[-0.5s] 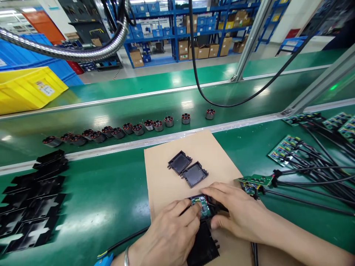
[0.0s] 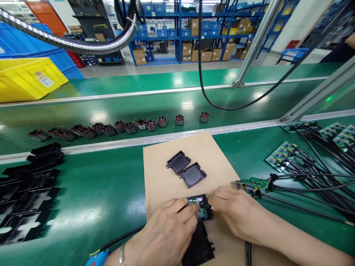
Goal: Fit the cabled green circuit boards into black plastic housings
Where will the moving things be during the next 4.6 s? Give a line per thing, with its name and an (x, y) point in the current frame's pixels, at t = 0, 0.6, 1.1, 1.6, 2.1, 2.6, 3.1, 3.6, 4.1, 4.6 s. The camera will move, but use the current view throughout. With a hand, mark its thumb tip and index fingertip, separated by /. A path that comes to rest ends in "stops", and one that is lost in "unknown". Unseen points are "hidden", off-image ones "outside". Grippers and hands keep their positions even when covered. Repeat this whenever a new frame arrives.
cabled green circuit board in black housing: (197, 208) (197, 205) (196, 205) (198, 203) (196, 210) (193, 208) (198, 207) (203, 211) (196, 107) (190, 102)
empty black plastic housing: (199, 246) (199, 246) (199, 246) (199, 246) (199, 246) (199, 246) (199, 246) (199, 246) (199, 246) (202, 238)
left hand: (194, 230)/(199, 222) (201, 227)/(206, 212) (199, 236)/(210, 217) (190, 225)/(204, 200) (188, 228)/(202, 195) (176, 219)/(189, 202) (191, 231)/(204, 210) (186, 234)/(192, 188) (172, 121)/(172, 116) (196, 257)/(217, 237)
right hand: (223, 207)/(217, 215) (217, 213)/(214, 215) (219, 204)/(213, 210) (221, 205)/(210, 207) (221, 205)/(210, 207) (219, 208)/(210, 203) (222, 206)/(210, 204) (237, 209)/(217, 204) (225, 103)/(223, 99) (269, 183)/(253, 175)

